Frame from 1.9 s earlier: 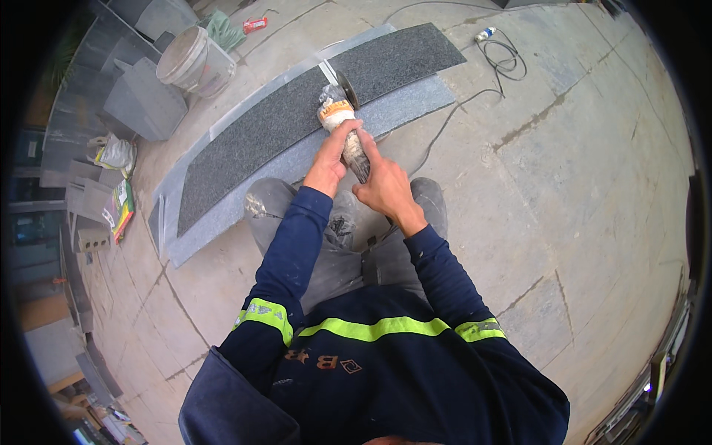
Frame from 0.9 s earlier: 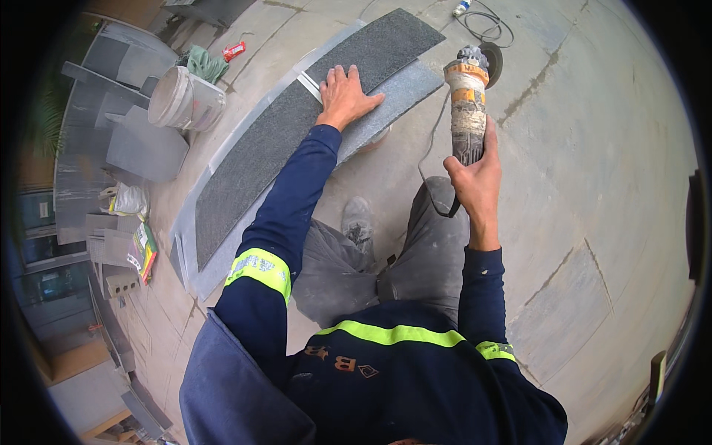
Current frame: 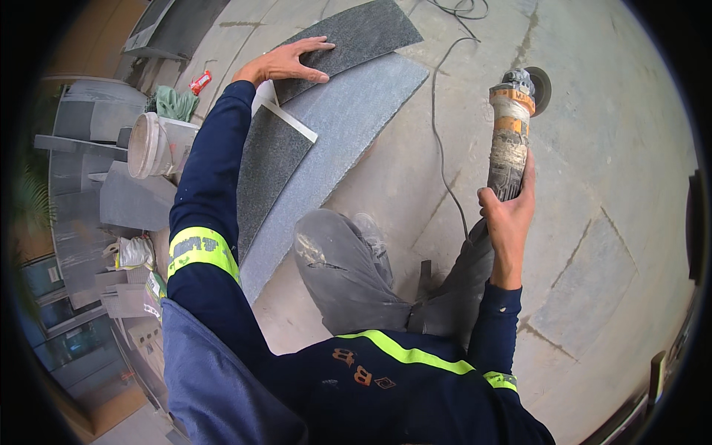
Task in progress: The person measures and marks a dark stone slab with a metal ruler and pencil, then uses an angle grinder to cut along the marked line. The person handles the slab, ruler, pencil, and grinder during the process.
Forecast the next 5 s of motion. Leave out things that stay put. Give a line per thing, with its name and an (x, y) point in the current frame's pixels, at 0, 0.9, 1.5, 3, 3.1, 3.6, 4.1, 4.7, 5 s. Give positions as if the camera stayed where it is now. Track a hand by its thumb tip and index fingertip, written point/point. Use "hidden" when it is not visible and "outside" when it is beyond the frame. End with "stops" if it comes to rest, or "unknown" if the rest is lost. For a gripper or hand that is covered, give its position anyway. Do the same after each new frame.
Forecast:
orange and white angle grinder: (511, 136) (523, 145) (534, 141) (508, 127) (513, 118) hidden hidden hidden hidden
short dark stone slab: (347, 40) (367, 60) (332, 91) (327, 103) stops
long dark stone slab: (263, 172) (263, 172) (263, 172) (266, 219) (267, 224) (237, 239) stops
left hand: (320, 81)/(331, 40) (410, 58)/(398, 19) (430, 140)/(419, 83) (221, 303)/(215, 307) (223, 303)/(215, 307) (341, 185)/(329, 130) outside outside outside
right hand: (488, 190)/(522, 151) (495, 187)/(528, 163) (507, 177)/(539, 155) (483, 196)/(519, 143) (489, 198)/(527, 140) unknown

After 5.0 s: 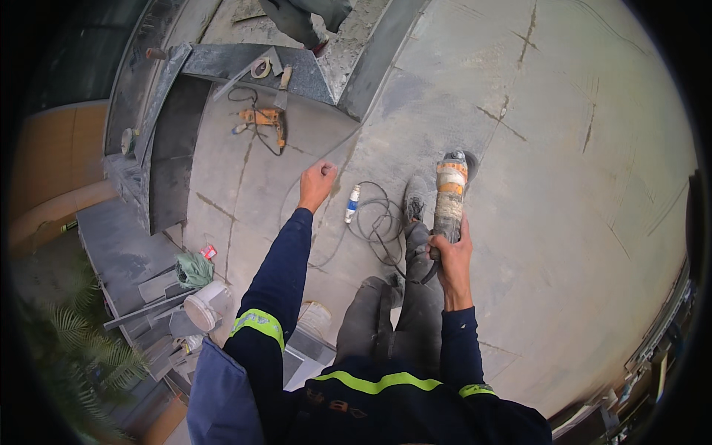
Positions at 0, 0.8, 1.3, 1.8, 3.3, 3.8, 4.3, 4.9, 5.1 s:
orange and white angle grinder: (451, 196) (472, 144) (445, 142) (342, 106) (303, 72) stops
left hand: (335, 169)/(331, 168) (318, 70)/(313, 71) (321, 73)/(317, 78) (345, 107)/(352, 110) (309, 65)/(311, 66) (309, 65)/(311, 66) (309, 65)/(312, 67) (309, 65)/(314, 69) (309, 66)/(316, 72)
right hand: (433, 240)/(456, 206) (459, 173)/(478, 159) (424, 175)/(450, 159) (332, 147)/(359, 114) (303, 104)/(318, 72) (303, 104)/(317, 72) (304, 105)/(319, 73) (307, 107)/(320, 75) (309, 110)/(321, 77)

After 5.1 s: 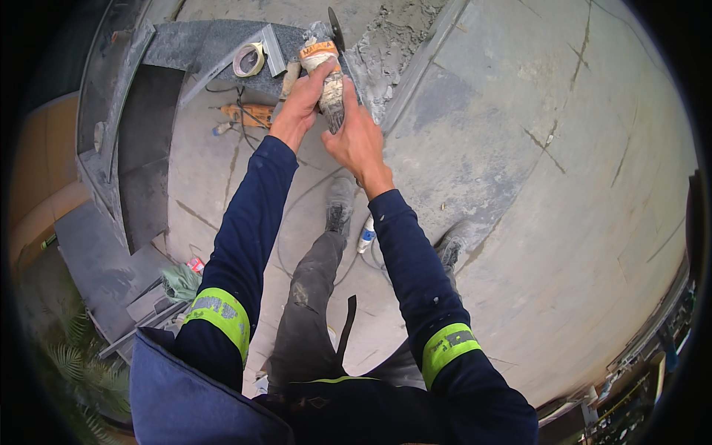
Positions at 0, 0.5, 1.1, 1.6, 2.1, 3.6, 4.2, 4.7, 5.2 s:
orange and white angle grinder: (326, 75) (325, 74) (326, 79) (323, 75) (323, 80) (324, 80) (327, 89) (323, 82) (327, 90)
left hand: (331, 59)/(339, 67) (330, 57)/(339, 68) (328, 63)/(336, 71) (325, 60)/(331, 66) (325, 66)/(333, 73) (327, 67)/(335, 76) (332, 77)/(339, 85) (328, 69)/(333, 76) (336, 82)/(340, 87)
right hand: (330, 135)/(352, 81) (329, 132)/(351, 79) (330, 140)/(352, 85) (327, 137)/(350, 82) (329, 145)/(351, 88) (329, 142)/(351, 87) (332, 157)/(354, 98) (329, 144)/(351, 89) (333, 157)/(355, 101)

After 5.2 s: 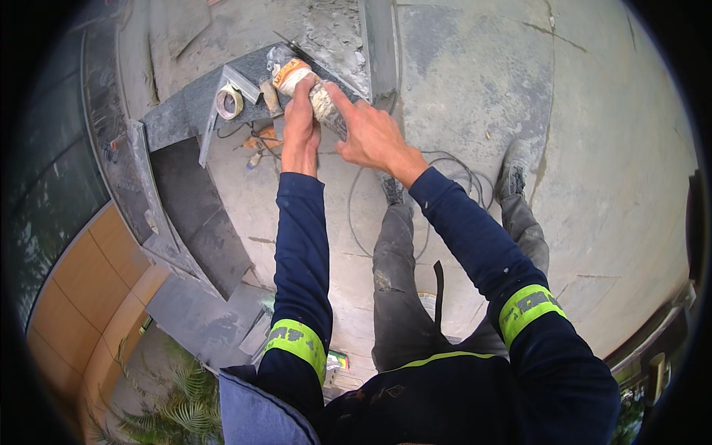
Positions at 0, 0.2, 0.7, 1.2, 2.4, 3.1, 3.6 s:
right hand: (344, 143)/(334, 84) (345, 145)/(335, 86) (343, 139)/(331, 80) (350, 149)/(340, 90) (350, 146)/(338, 86) (355, 153)/(345, 93) (354, 149)/(343, 90)

